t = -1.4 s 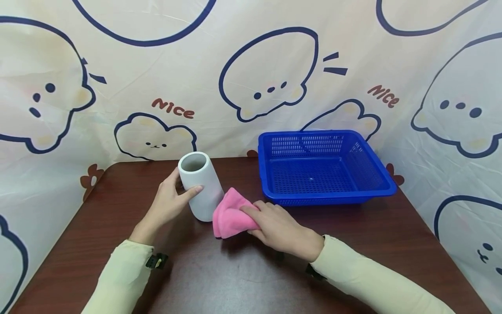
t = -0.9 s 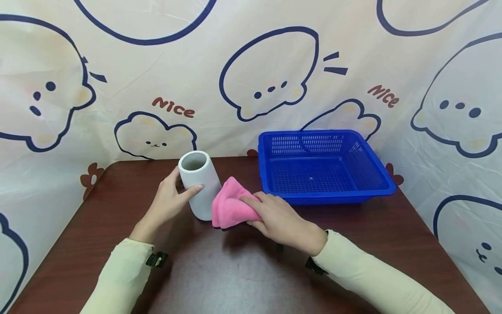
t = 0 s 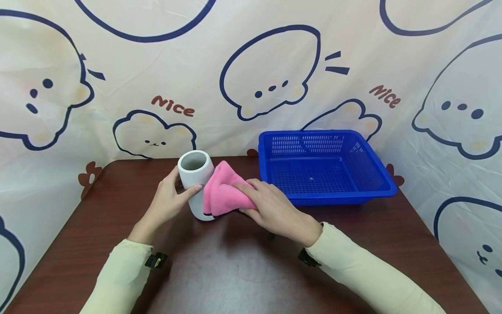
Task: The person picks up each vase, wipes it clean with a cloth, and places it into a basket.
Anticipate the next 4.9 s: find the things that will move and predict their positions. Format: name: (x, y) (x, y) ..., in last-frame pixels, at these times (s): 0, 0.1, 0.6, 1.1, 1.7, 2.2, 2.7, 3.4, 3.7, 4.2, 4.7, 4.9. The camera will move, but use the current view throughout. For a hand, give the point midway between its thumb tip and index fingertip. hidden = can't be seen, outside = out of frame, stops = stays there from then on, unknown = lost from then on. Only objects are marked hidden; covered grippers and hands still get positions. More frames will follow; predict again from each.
pink cloth: (224, 190) (223, 189) (219, 183) (216, 183) (214, 183) (214, 185) (215, 187) (217, 190) (218, 192) (219, 196) (220, 199) (221, 201)
right hand: (231, 197) (229, 195) (226, 190) (222, 189) (219, 189) (220, 190) (221, 193) (222, 196) (222, 198) (223, 201) (224, 205) (225, 206)

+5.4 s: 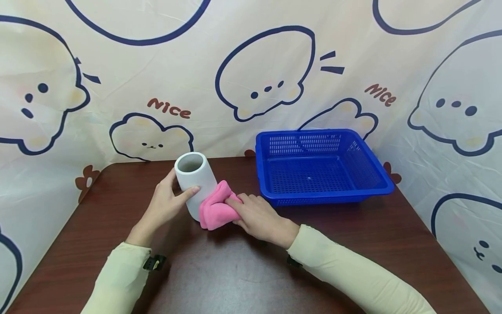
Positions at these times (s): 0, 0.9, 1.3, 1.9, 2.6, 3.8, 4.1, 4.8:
pink cloth: (220, 207) (223, 214) (224, 215) (225, 219) (227, 219) (226, 207) (224, 197) (218, 183)
right hand: (223, 211) (226, 218) (228, 220) (230, 223) (232, 223) (233, 210) (230, 202) (224, 188)

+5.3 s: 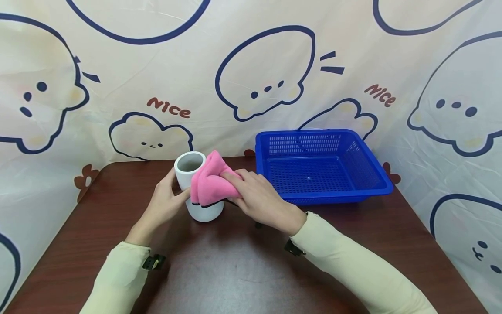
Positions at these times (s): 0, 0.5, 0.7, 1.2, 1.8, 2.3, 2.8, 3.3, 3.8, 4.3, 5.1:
pink cloth: (213, 181) (214, 183) (215, 185) (217, 188) (217, 193) (218, 196) (219, 202) (220, 207) (222, 211) (224, 216) (226, 217)
right hand: (219, 187) (219, 189) (219, 191) (221, 195) (221, 199) (221, 202) (222, 208) (223, 213) (225, 216) (228, 221) (229, 221)

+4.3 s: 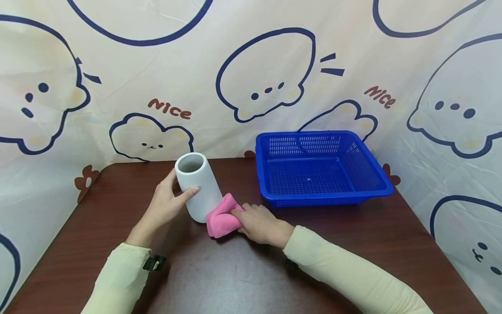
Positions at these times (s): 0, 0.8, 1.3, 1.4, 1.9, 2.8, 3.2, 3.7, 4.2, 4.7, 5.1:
pink cloth: (224, 217) (227, 217) (229, 216) (229, 215) (226, 207) (219, 177) (217, 177) (218, 179) (218, 184) (218, 189) (219, 192)
right hand: (228, 222) (230, 221) (234, 220) (233, 220) (231, 210) (223, 181) (221, 181) (221, 183) (221, 190) (222, 194) (224, 198)

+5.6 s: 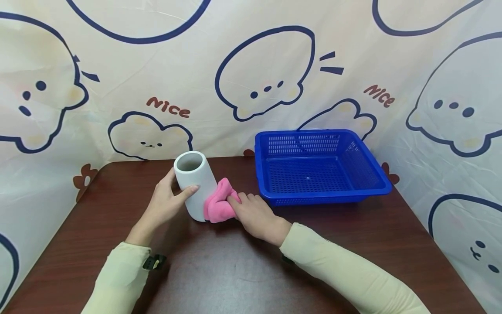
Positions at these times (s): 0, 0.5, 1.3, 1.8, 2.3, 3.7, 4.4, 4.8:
pink cloth: (220, 201) (225, 211) (225, 212) (225, 212) (225, 212) (225, 212) (228, 209) (226, 206)
right hand: (226, 207) (230, 215) stops

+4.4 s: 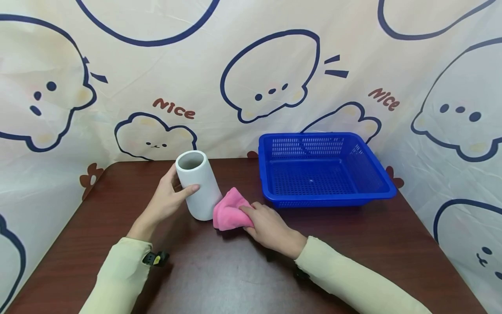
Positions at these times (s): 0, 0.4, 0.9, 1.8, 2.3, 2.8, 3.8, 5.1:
pink cloth: (231, 210) (230, 207) (225, 202) (215, 181) (212, 180) (214, 180) (215, 186) (219, 196)
right hand: (236, 216) (235, 215) (231, 210) (221, 190) (219, 189) (218, 189) (219, 195) (222, 204)

